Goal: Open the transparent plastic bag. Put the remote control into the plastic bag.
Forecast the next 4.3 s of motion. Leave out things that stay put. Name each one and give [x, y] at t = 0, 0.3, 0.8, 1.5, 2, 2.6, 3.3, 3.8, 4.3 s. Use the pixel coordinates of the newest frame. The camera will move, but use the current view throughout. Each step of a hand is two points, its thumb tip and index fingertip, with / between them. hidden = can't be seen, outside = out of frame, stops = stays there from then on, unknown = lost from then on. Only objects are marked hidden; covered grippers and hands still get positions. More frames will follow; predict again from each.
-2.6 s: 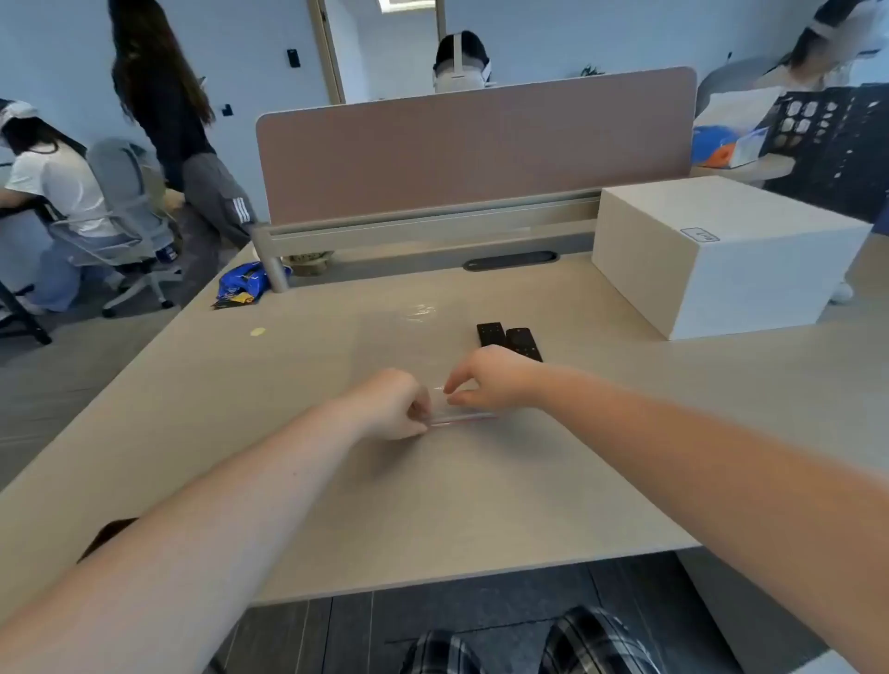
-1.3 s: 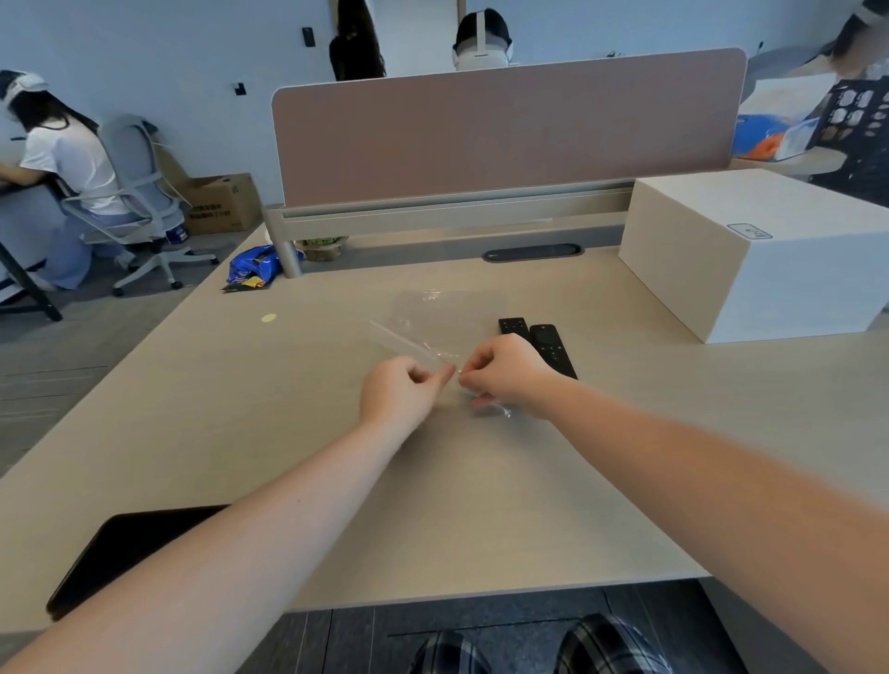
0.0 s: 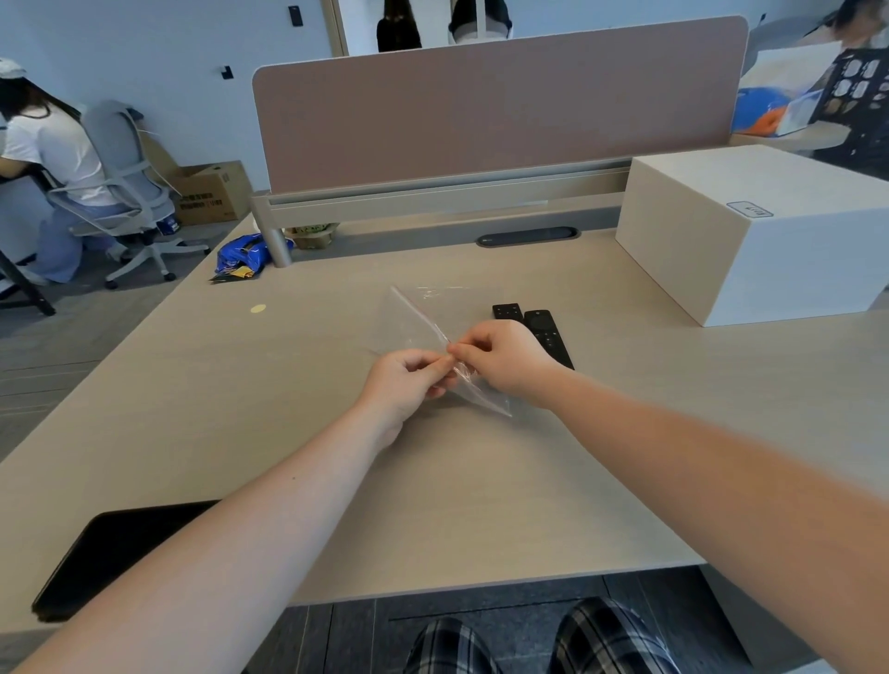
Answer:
transparent zip plastic bag: [438, 338] [436, 340] [441, 338] [428, 351] [463, 346] [443, 343] [463, 332] [475, 329] [467, 326]
slim black remote with square ends: [510, 320] [510, 320] [510, 320] [507, 337] [493, 338] [532, 297] [505, 391] [448, 333] [430, 330]
left hand: [451, 361]/[458, 366] [447, 366]/[451, 374] [396, 392]/[390, 405] [396, 307]/[395, 330] [409, 343]/[397, 368] [412, 374]/[419, 366] [453, 354]/[455, 363] [447, 372]/[449, 376] [448, 369]/[448, 378]
right hand: [452, 345]/[458, 361] [453, 356]/[461, 371] [515, 302]/[516, 304] [502, 337]/[517, 337] [514, 357]/[516, 344] [546, 315]/[545, 316] [507, 404]/[512, 387] [477, 364]/[472, 384] [478, 367]/[462, 375]

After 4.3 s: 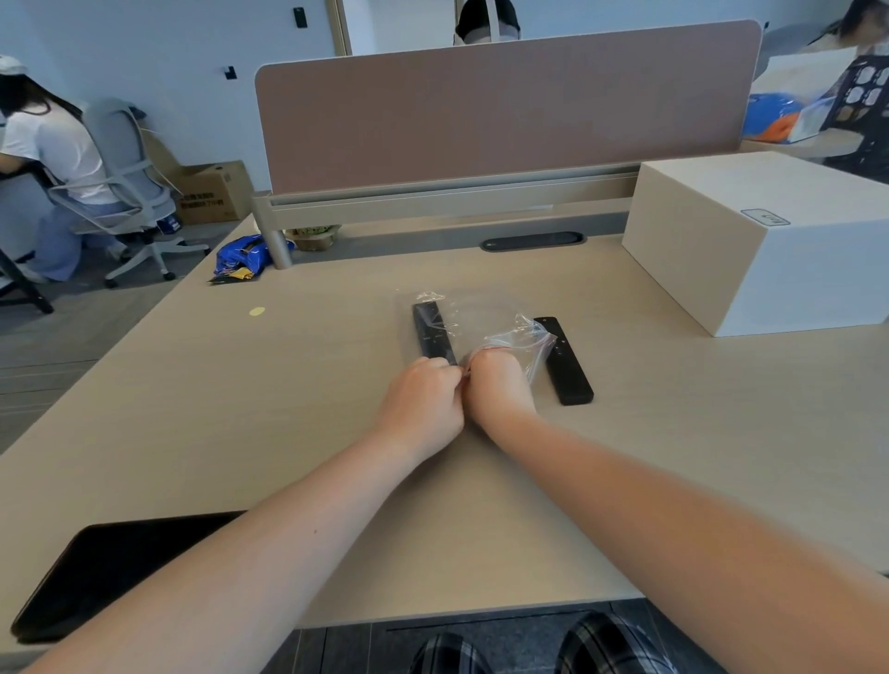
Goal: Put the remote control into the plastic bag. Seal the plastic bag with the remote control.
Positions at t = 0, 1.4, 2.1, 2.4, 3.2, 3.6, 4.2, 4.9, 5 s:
transparent zip plastic bag: [472, 333] [486, 349] [485, 345] [488, 346] [479, 335] [480, 336] [483, 353] stops
black remote with rounded ends: [563, 361] [576, 347] [556, 421] [549, 405] [469, 344] [466, 337] [467, 334] [475, 337] [476, 338]
left hand: [452, 378]/[452, 387] [472, 364]/[462, 391] [453, 359]/[452, 373] [479, 369]/[473, 386] [472, 370]/[464, 386] [469, 370]/[466, 383] [488, 421]/[460, 399] [426, 403]/[411, 419] [435, 400]/[415, 417]
right hand: [483, 376]/[466, 383] [605, 367]/[615, 354] [586, 447]/[581, 421] [561, 423]/[576, 437] [486, 382]/[493, 370] [492, 369]/[485, 368] [551, 355]/[559, 315] [590, 360]/[583, 358] [573, 363]/[557, 344]

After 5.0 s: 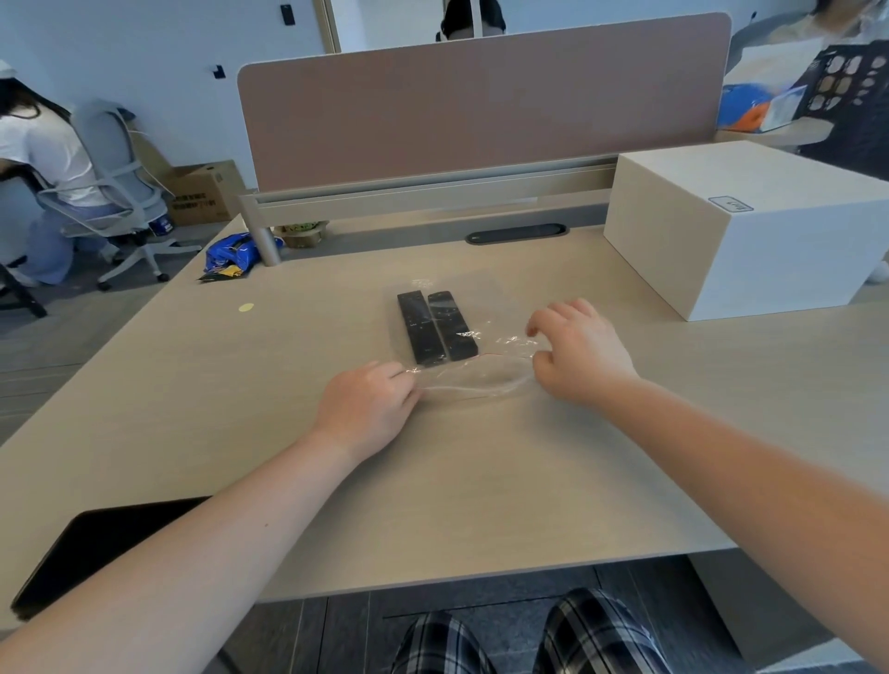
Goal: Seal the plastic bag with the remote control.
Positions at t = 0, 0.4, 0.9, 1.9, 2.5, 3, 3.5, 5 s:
transparent zip plastic bag: [465, 338] [464, 333] [465, 335] [462, 339] [465, 343] [470, 345] [473, 345] [560, 278]
slim black remote with square ends: [421, 328] [419, 329] [417, 328] [418, 329] [423, 331] [427, 330] [427, 329] [535, 265]
black remote with rounded ends: [453, 325] [450, 326] [448, 324] [449, 325] [456, 327] [458, 328] [459, 326] [561, 266]
left hand: [415, 386]/[397, 404] [410, 386]/[405, 394] [403, 393]/[405, 405] [392, 416]/[392, 420] [397, 415]/[392, 421] [392, 423]/[392, 422] [383, 337]/[384, 372] [516, 265]/[505, 262]
right hand: [547, 347]/[532, 331] [464, 395]/[473, 402] [440, 403]/[449, 415] [500, 384]/[486, 396] [594, 389]/[572, 388] [607, 400]/[601, 389] [600, 331]/[576, 317] [626, 256]/[619, 247]

